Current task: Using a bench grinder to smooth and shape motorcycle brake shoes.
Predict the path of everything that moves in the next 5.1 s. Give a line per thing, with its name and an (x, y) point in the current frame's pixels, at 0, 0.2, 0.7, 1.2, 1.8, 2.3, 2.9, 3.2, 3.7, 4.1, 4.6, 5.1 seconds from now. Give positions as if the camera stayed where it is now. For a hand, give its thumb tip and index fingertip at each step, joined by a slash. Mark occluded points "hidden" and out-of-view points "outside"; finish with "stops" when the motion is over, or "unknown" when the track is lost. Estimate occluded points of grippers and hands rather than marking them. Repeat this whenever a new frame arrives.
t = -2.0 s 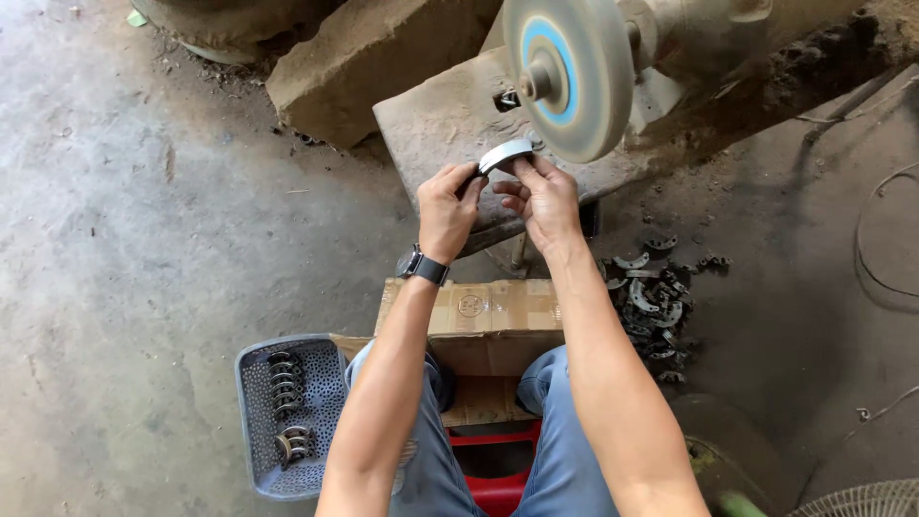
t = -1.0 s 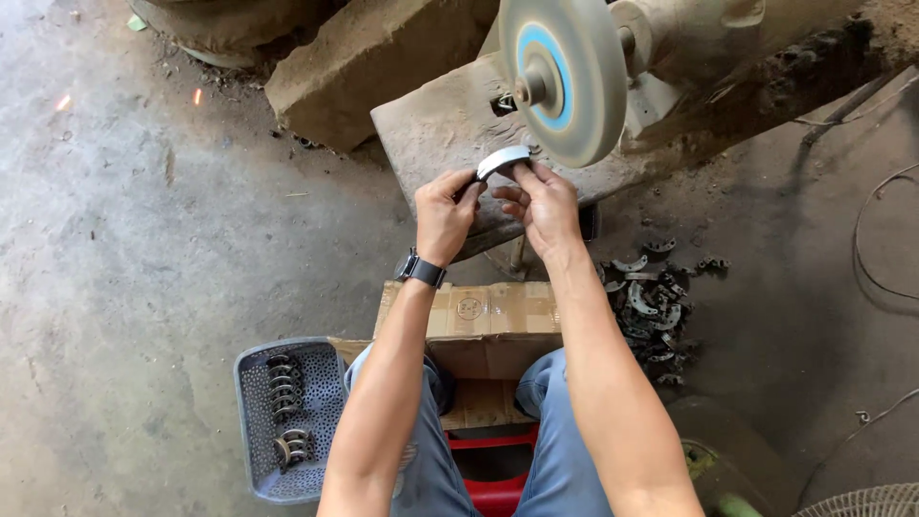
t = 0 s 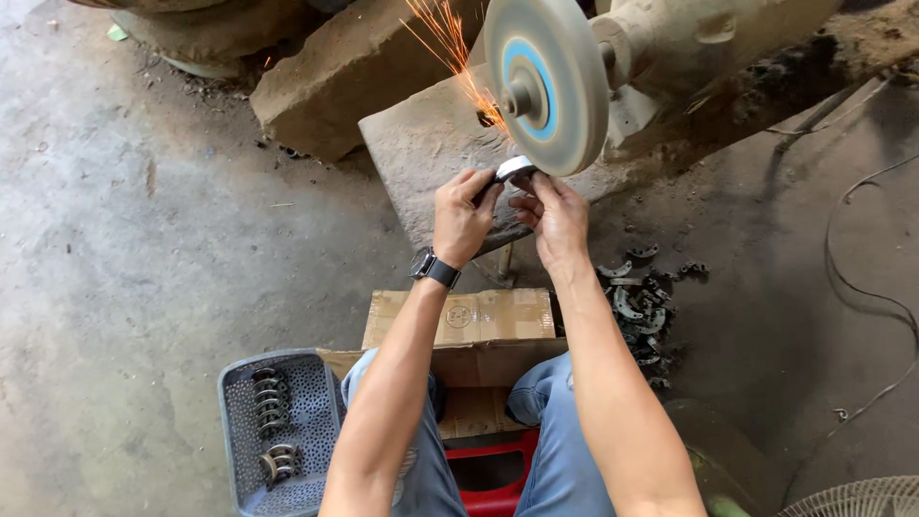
curved brake shoe with bright polished face: (514, 168) (512, 162) (523, 178) (545, 181) (569, 188) (565, 189) (534, 170) (531, 175) (541, 170) (508, 165) (524, 166) (521, 161)
left hand: (499, 186)/(495, 173) (491, 186)/(487, 169) (498, 194)/(497, 180) (534, 196)/(531, 183) (553, 187)/(548, 177) (551, 189)/(544, 176) (512, 194)/(509, 182) (519, 189)/(516, 177) (528, 184)/(525, 171) (488, 190)/(485, 178) (508, 194)/(505, 180) (504, 186)/(502, 172)
right hand: (538, 174)/(528, 167) (533, 171)/(520, 165) (540, 184)/(530, 175) (575, 174)/(568, 165) (593, 160)/(586, 151) (589, 164)/(583, 157) (549, 175)/(541, 168) (556, 172)/(547, 164) (565, 171)/(557, 162) (525, 171)/(516, 163) (545, 169)/(537, 163) (543, 165)/(534, 159)

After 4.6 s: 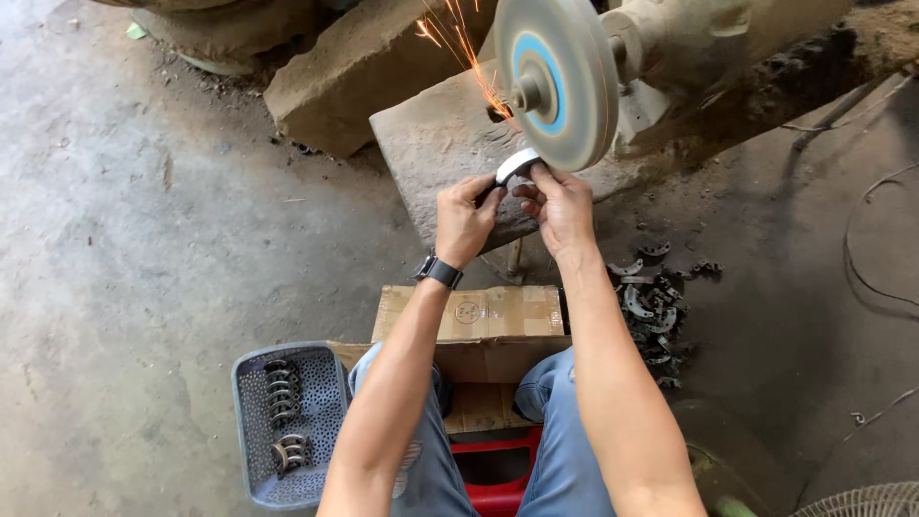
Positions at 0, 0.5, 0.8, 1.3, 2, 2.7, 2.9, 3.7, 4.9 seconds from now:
curved brake shoe with bright polished face: (517, 162) (513, 158) (515, 164) (514, 172) (557, 175) (532, 170) (537, 175) (540, 173) (532, 166)
left hand: (502, 191)/(498, 177) (497, 183)/(494, 168) (500, 185)/(497, 172) (488, 188)/(486, 175) (545, 184)/(542, 177) (513, 198)/(512, 186) (513, 196)/(510, 183) (530, 184)/(534, 184) (510, 183)/(514, 169)
right hand: (537, 165)/(530, 159) (535, 161)/(526, 156) (539, 168)/(529, 160) (530, 178)/(520, 171) (584, 158)/(575, 149) (552, 173)/(540, 170) (554, 181)/(543, 177) (566, 169)/(556, 168) (552, 164)/(544, 156)

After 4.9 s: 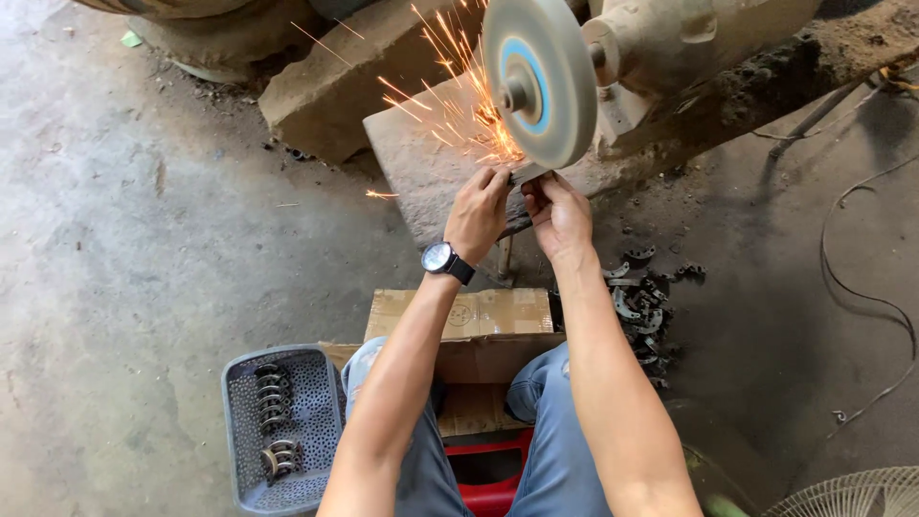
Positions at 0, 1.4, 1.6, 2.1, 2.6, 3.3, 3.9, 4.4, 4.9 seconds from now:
curved brake shoe with bright polished face: (527, 174) outside outside (268, 447) (279, 419) (283, 409) hidden hidden hidden
left hand: (505, 189)/(509, 176) (379, 402)/(364, 372) (370, 410)/(355, 383) (334, 422)/(331, 420) (320, 405)/(321, 407) (319, 393)/(319, 396) (290, 345)/(291, 329) unknown
right hand: (546, 173)/(538, 165) (366, 332)/(357, 328) (360, 336)/(351, 328) (313, 338)/(308, 339) (339, 316)/(337, 312) (323, 318)/(319, 315) (407, 356)/(395, 348) (585, 374)/(579, 360) (686, 340)/(682, 341)

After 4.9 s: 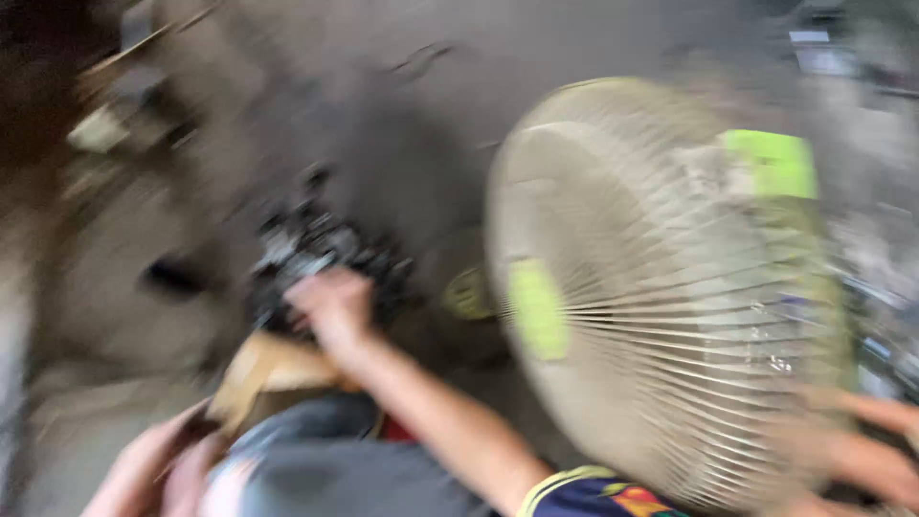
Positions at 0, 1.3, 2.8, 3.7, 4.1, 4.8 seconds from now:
curved brake shoe with worn mottled face: hidden (356, 265) outside outside outside outside
left hand: (223, 445)/(214, 420) (201, 436)/(193, 410) outside outside outside outside
right hand: (301, 288)/(299, 294) (362, 253)/(368, 258) outside outside outside outside

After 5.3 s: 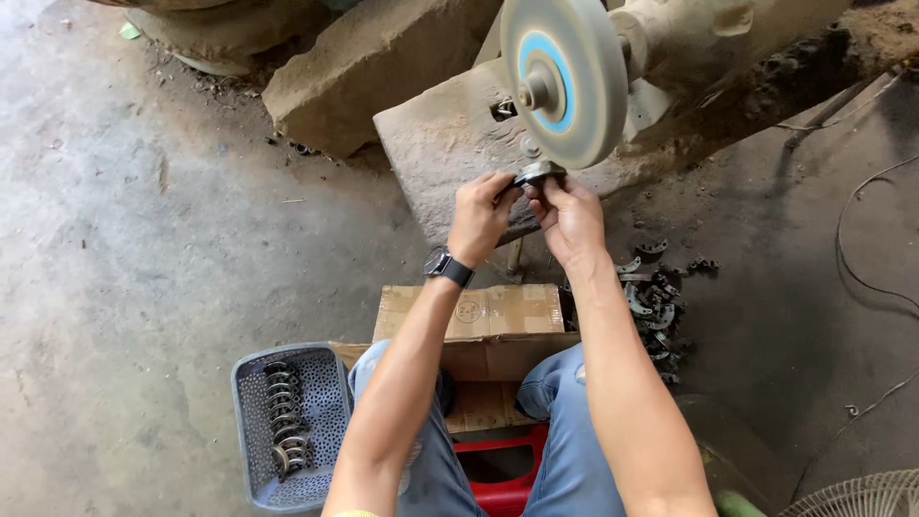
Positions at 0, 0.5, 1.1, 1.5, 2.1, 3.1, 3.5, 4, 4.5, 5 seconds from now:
curved brake shoe with worn mottled face: (537, 172) (535, 169) (538, 167) (530, 166) (542, 175) (529, 174) (529, 168) (521, 169) (506, 170) (522, 171)
left hand: (517, 186)/(516, 175) (521, 192)/(517, 184) (527, 186)/(524, 177) (521, 186)/(518, 177) (530, 188)/(529, 178) (515, 200)/(509, 198) (516, 196)/(514, 194) (507, 192)/(506, 187) (483, 193)/(486, 182) (506, 195)/(505, 188)
right hand: (550, 176)/(545, 166) (548, 171)/(543, 163) (556, 167)/(550, 159) (548, 165)/(542, 159) (564, 170)/(558, 162) (550, 175)/(542, 166) (548, 168)/(538, 163) (542, 168)/(533, 162) (522, 173)/(513, 166) (539, 172)/(531, 164)

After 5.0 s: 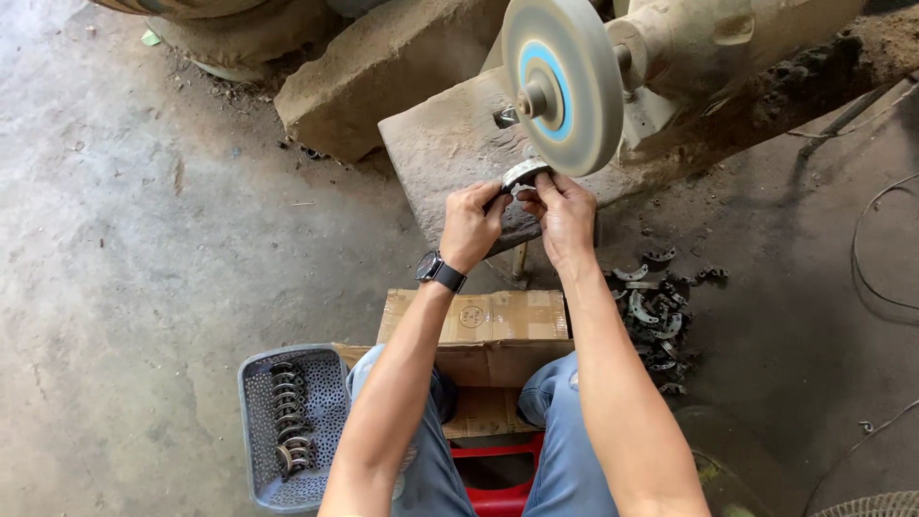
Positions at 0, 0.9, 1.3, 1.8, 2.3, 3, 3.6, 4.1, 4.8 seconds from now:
curved brake shoe with worn mottled face: (524, 172) (515, 169) (508, 174) (504, 167) (519, 169) (508, 172) (505, 169) (530, 176) (519, 172)
left hand: (507, 196)/(506, 189) (494, 193)/(496, 183) (494, 200)/(491, 196) (486, 193)/(486, 182) (502, 194)/(499, 187) (484, 192)/(483, 183) (488, 193)/(487, 183) (509, 191)/(506, 181) (509, 183)/(506, 173)
right hand: (541, 173)/(533, 165) (531, 172)/(521, 167) (527, 174)/(519, 167) (522, 173)/(514, 165) (538, 176)/(530, 167) (523, 177)/(514, 172) (524, 173)/(515, 166) (545, 182)/(536, 175) (544, 178)/(533, 173)

